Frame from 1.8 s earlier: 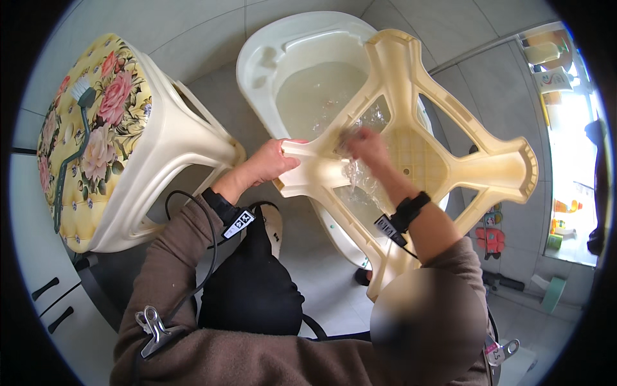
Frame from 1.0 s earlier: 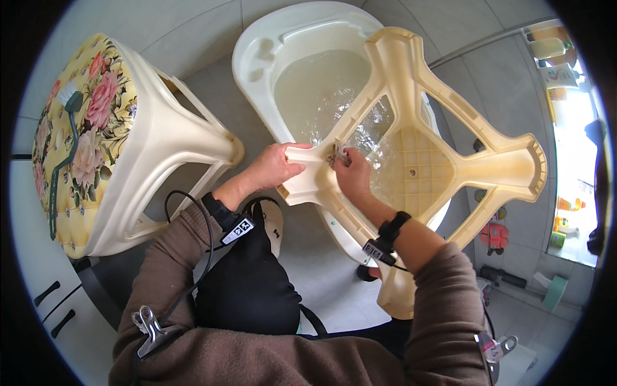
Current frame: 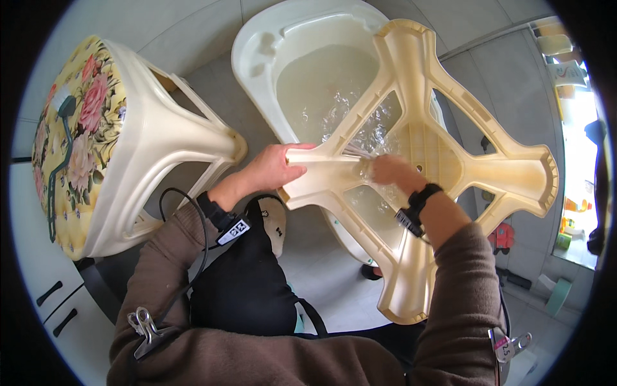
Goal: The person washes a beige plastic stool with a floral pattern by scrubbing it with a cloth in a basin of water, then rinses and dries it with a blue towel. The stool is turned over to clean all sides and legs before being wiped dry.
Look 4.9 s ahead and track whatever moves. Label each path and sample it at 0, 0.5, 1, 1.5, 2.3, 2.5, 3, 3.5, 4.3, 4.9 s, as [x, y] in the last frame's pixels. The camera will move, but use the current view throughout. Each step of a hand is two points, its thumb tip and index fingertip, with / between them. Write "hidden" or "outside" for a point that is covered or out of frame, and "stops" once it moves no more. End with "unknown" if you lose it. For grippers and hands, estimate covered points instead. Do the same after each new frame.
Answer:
beige plastic stool with floral seat: [417, 169] [417, 163] [423, 167] [413, 170] [407, 161] [406, 157] [410, 167] [410, 165] [414, 172] [411, 173]
small grey-white cloth: [366, 169] [372, 154] [385, 103] [339, 133] [350, 160] [376, 134] [329, 142] [327, 151] [403, 112] [339, 123]
left hand: [303, 170]/[312, 148] [306, 184]/[317, 155] [304, 186]/[313, 160] [292, 177]/[299, 164] [294, 153]/[300, 131] [298, 151]/[298, 129] [298, 134]/[296, 115] [296, 131]/[289, 117] [301, 132]/[304, 113] [304, 131]/[310, 114]
right hand: [378, 174]/[379, 171] [370, 144]/[375, 148] [400, 92]/[401, 91] [331, 145]/[340, 129] [360, 153]/[366, 144] [369, 133]/[382, 134] [322, 149]/[329, 144] [329, 146]/[338, 137] [405, 106]/[409, 103] [338, 121]/[340, 122]

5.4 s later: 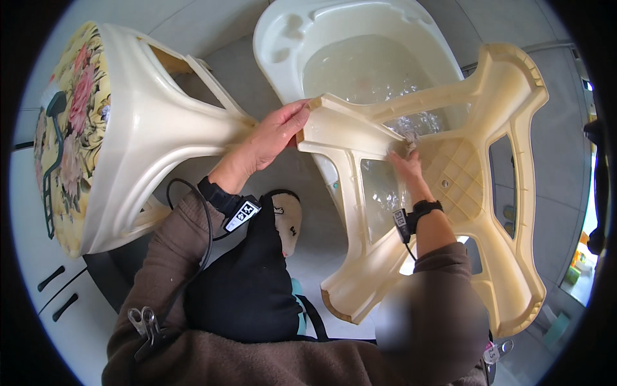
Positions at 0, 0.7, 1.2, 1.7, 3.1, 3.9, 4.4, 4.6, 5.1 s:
beige plastic stool with floral seat: [436, 188] [428, 185] [432, 186] [427, 183] [424, 179] [449, 187] [448, 179] [449, 185] [436, 183]
small grey-white cloth: [408, 146] [335, 100] [377, 131] [374, 130] [392, 143] [296, 128] [301, 235] [317, 261] [425, 152]
left hand: [310, 107]/[319, 102] [306, 106]/[320, 104] [309, 109]/[322, 108] [303, 107]/[323, 108] [285, 100]/[319, 100] [277, 119]/[286, 108] [368, 93]/[339, 25] [346, 95]/[345, 63] [313, 149]/[316, 142]
right hand: [394, 153]/[408, 147] [338, 100]/[343, 94] [386, 139]/[384, 128] [365, 135]/[371, 128] [388, 148]/[393, 145] [297, 141]/[300, 125] [301, 245]/[297, 236] [318, 263]/[309, 252] [438, 132]/[430, 134]

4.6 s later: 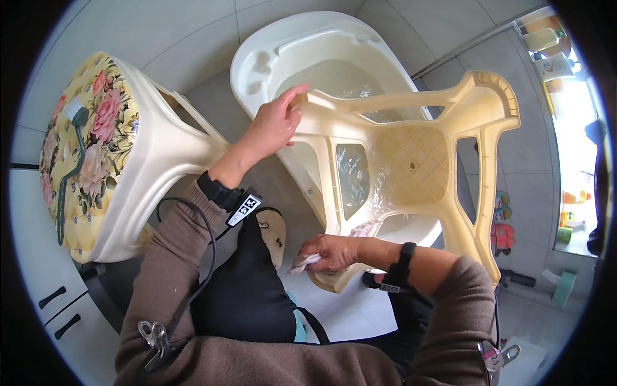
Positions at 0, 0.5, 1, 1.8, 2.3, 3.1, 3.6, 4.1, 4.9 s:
beige plastic stool with floral seat: [405, 172] [395, 174] [401, 177] [425, 195] [436, 198] [411, 184] [420, 177] [439, 159] [406, 128]
small grey-white cloth: [305, 262] [387, 157] [339, 171] [395, 214] [403, 188] [410, 218] [414, 234] [430, 220] [351, 179]
left hand: [309, 114]/[306, 89] [287, 163]/[289, 158] [285, 153]/[284, 145] [340, 161]/[345, 142] [418, 285]/[398, 267] [347, 165]/[310, 135] [346, 131]/[315, 90] [338, 63]/[331, 14] [402, 106]/[452, 88]
right hand: [306, 263]/[296, 255] [396, 137]/[390, 141] [313, 161]/[318, 160] [418, 191]/[404, 189] [412, 169]/[391, 176] [416, 230]/[408, 216] [416, 261]/[412, 239] [417, 260]/[419, 232] [363, 227]/[363, 206]

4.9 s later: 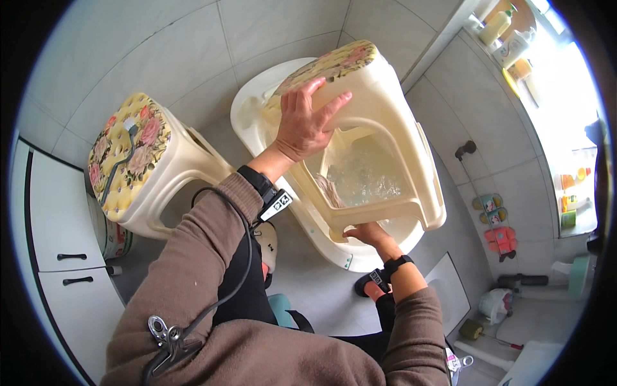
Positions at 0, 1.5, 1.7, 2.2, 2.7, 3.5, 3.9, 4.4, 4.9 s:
beige plastic stool with floral seat: [355, 137] [358, 120] [345, 97] [362, 107] [359, 110] [360, 111] [368, 112] [372, 116] [374, 117]
small grey-white cloth: [330, 191] [430, 212] [407, 192] [388, 207] [346, 213] [376, 119] [381, 180] [343, 207] [400, 121]
left hand: [332, 117]/[352, 93] [304, 84]/[308, 45] [305, 90]/[301, 48] [331, 116]/[338, 75] [345, 124]/[344, 82] [351, 129]/[356, 90] [359, 135]/[362, 94] [356, 135]/[357, 92] [348, 138]/[347, 92]
right hand: [343, 232]/[342, 214] [423, 204]/[425, 203] [400, 186]/[405, 185] [391, 205]/[394, 205] [346, 217]/[344, 211] [374, 129]/[388, 111] [382, 185]/[392, 180] [345, 209]/[343, 201] [394, 125]/[401, 114]

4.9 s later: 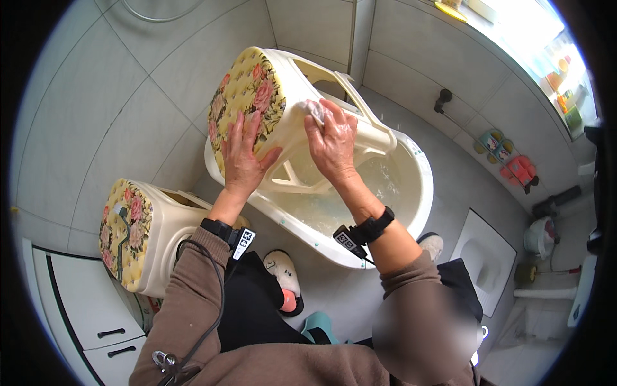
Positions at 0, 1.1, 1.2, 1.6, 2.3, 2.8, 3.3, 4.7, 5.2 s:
beige plastic stool with floral seat: [294, 121] [294, 127] [292, 127] [291, 125] [294, 124] [290, 135] [294, 134] [288, 140] [272, 135]
small grey-white cloth: [316, 112] [339, 225] [336, 238] [370, 147] [326, 216] [324, 185] [302, 114] [346, 213] [353, 105]
left hand: [281, 151]/[257, 114] [269, 153]/[243, 120] [269, 154]/[243, 121] [276, 154]/[246, 118] [269, 163]/[238, 126] [256, 112]/[222, 91] [259, 136]/[260, 117] [257, 136]/[259, 118] [260, 142]/[261, 122]
right hand: [310, 119]/[315, 105] [334, 235]/[342, 226] [329, 234]/[335, 230] [383, 125]/[380, 135] [326, 218]/[331, 213] [328, 183]/[331, 177] [294, 113]/[309, 113] [344, 208]/[345, 206] [340, 111]/[356, 100]

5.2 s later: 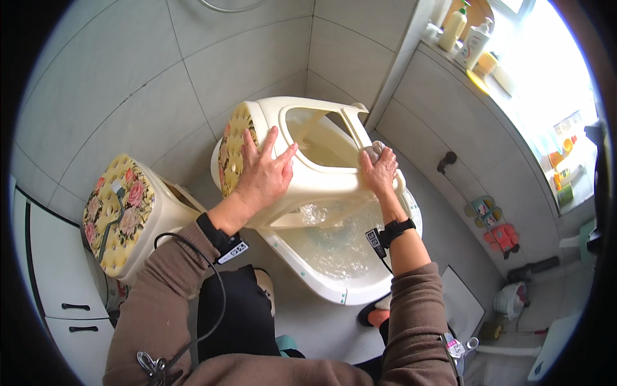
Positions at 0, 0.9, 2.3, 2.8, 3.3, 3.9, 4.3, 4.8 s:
beige plastic stool with floral seat: [301, 162] [288, 159] [292, 159] [314, 160] [321, 179] [321, 150] [309, 156] [331, 148]
small grey-white cloth: [374, 152] [380, 152] [339, 97] [386, 162] [395, 204] [386, 196] [358, 220] [347, 251]
left hand: [288, 164]/[293, 146] [286, 167]/[294, 128] [285, 120]/[284, 97] [321, 125]/[315, 95] [313, 195]/[313, 133] [261, 189]/[244, 129] [311, 165]/[301, 115] [331, 138]/[330, 105]
right hand: [361, 153]/[378, 147] [376, 150]/[385, 147] [333, 105]/[342, 93] [387, 156]/[395, 168] [410, 203]/[401, 193] [401, 202]/[394, 185] [371, 218]/[363, 205] [345, 246]/[351, 242]

